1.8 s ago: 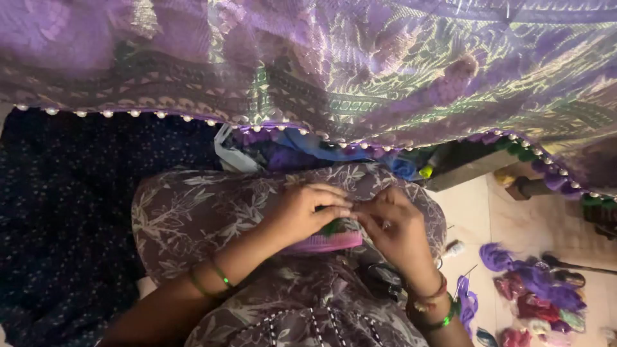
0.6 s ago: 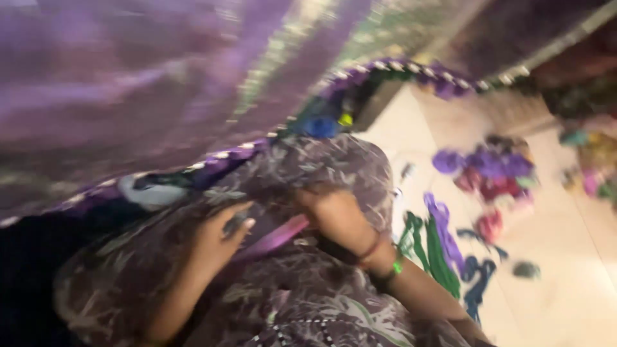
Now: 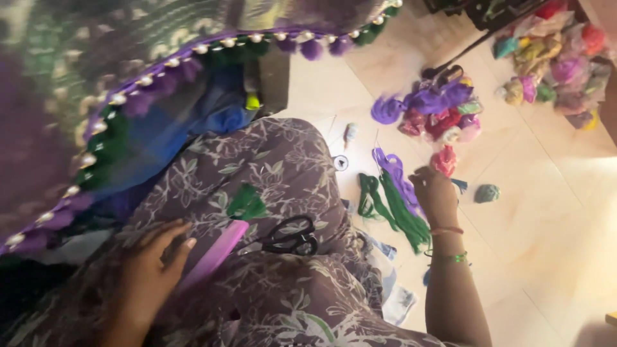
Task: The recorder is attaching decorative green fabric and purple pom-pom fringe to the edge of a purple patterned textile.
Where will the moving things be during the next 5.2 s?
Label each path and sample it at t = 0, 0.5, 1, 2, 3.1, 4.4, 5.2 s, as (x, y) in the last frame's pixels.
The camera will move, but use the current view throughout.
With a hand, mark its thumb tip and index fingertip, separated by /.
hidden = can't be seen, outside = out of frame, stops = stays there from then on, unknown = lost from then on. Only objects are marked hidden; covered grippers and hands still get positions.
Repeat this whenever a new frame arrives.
pink comb: (214, 255) (214, 255) (214, 255) (214, 255) (265, 191) hidden (303, 88)
long green thread bundle: (371, 198) (365, 191) (428, 130) (124, 239) hidden (98, 249) (174, 281)
left hand: (191, 242)/(186, 223) (201, 240)/(195, 219) (207, 227)/(203, 207) (19, 308)/(5, 295) outside (180, 200)/(171, 177) (169, 240)/(152, 230)
right hand: (408, 176)/(413, 172) (362, 186)/(366, 180) (436, 130)/(440, 130) (259, 174)/(260, 171) (276, 223)/(259, 195) (148, 92)/(131, 65) (215, 184)/(206, 168)

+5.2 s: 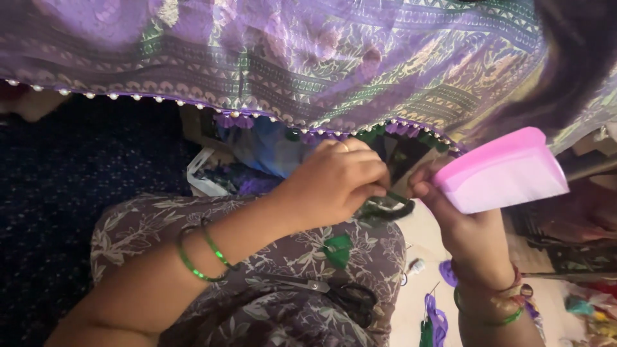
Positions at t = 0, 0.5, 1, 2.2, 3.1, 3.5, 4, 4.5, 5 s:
pink comb: (501, 172) (516, 187) (460, 243) (409, 242) (406, 258) (427, 252) (408, 250) (422, 273) (340, 308)
long green thread bundle: (388, 206) (388, 185) (383, 226) (375, 255) (366, 257) (358, 255) (356, 253) (349, 250) (347, 248)
left hand: (381, 195)/(379, 187) (402, 194)/(401, 184) (340, 206)/(339, 201) (331, 253)/(328, 257) (320, 251)/(318, 252) (302, 247)/(300, 249) (299, 243)/(296, 244) (295, 237)/(292, 238) (291, 212)/(286, 210)
right hand: (417, 188)/(424, 179) (444, 189)/(435, 183) (431, 258)/(424, 255) (408, 269)/(411, 267) (410, 288)/(412, 283) (421, 281)/(424, 280) (409, 278)/(409, 276) (420, 283)/(418, 281) (369, 292)/(361, 273)

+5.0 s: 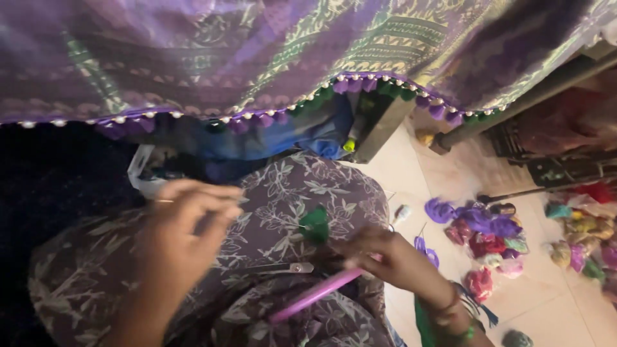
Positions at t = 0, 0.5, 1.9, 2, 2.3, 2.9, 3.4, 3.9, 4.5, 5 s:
pink comb: (318, 292) (202, 285) stops
long green thread bundle: (316, 227) (298, 237) (245, 182) (246, 182) (237, 176) (237, 169) hidden hidden (172, 144) (266, 60)
left hand: (236, 208)/(229, 207) (308, 255)/(301, 248) (208, 157)/(214, 152) (209, 158)/(215, 155) (203, 157)/(209, 155) (206, 167)/(210, 164) (189, 156)/(206, 173) (203, 158)/(218, 151) (188, 147)/(203, 149) (188, 145)/(208, 147)
right hand: (349, 266)/(337, 248) (321, 217)/(314, 214) (259, 165)/(262, 166) (257, 163)/(255, 166) (249, 165)/(248, 180) (256, 164)/(251, 164) (221, 162)/(215, 159) (193, 155)/(184, 146) outside unknown

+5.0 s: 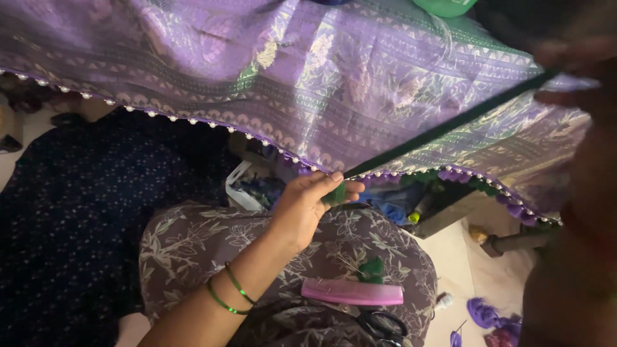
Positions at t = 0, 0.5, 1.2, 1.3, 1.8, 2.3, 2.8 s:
pink comb: (352, 292) (352, 292) (352, 292) (352, 292) (352, 292) (354, 290) (367, 245)
long green thread bundle: (424, 137) (387, 255) (327, 196) (328, 192) (340, 208) (334, 205) (322, 201)
left hand: (336, 176)/(347, 182) (339, 199)/(347, 190) (327, 194)/(337, 198) (324, 194)/(330, 194) (340, 188)/(342, 193) (345, 186)/(343, 196) (338, 172)/(343, 182)

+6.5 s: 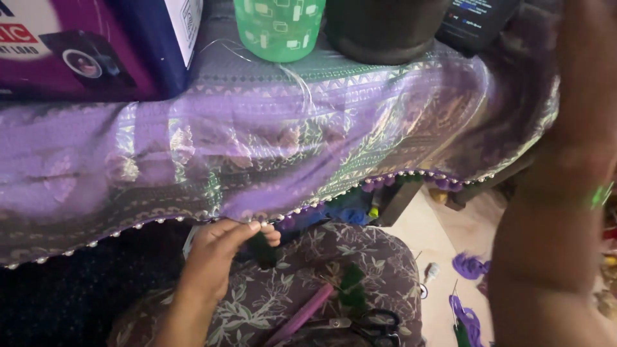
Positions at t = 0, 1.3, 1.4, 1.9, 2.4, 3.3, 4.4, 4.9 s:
long green thread bundle: (261, 246) (269, 249) (270, 247) (276, 245) (275, 244) (272, 254) (272, 251) (276, 248)
left hand: (253, 225)/(267, 229) (253, 250)/(261, 247) (253, 254)/(260, 250) (255, 250)/(252, 242) (257, 257)/(261, 248) (256, 251)/(264, 247) (260, 253)/(263, 249) (259, 251)/(268, 250)
right hand: (563, 32)/outside (260, 263)/(263, 242) (260, 258)/(259, 232) (263, 252)/(258, 254) (258, 244)/(252, 244) (284, 267)/(289, 265) (327, 161)/(324, 159) (286, 290)/(282, 285)

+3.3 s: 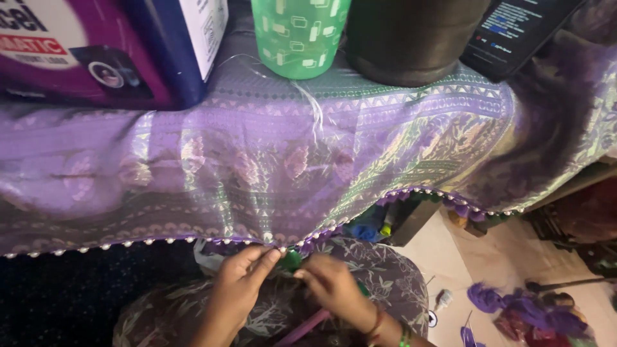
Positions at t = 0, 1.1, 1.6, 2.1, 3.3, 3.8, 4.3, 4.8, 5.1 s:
long green thread bundle: (290, 259) (291, 257) (295, 254) (286, 251) (288, 255) (283, 253) (278, 252) (272, 250) hidden
left hand: (275, 254)/(283, 251) (279, 257)/(283, 253) (278, 255)/(287, 255) (264, 249)/(271, 247) (276, 260)/(283, 255) (266, 252)/(270, 244) (272, 250)/(276, 247) (264, 256)/(259, 245) (252, 259)/(250, 257)
right hand: (301, 274)/(306, 273) (361, 175)/(358, 174) (302, 299)/(298, 293) (448, 254)/(444, 251) (300, 266)/(281, 261) (253, 243)/(243, 239) (269, 261)/(262, 247) (296, 275)/(275, 271) (244, 242)/(234, 232)

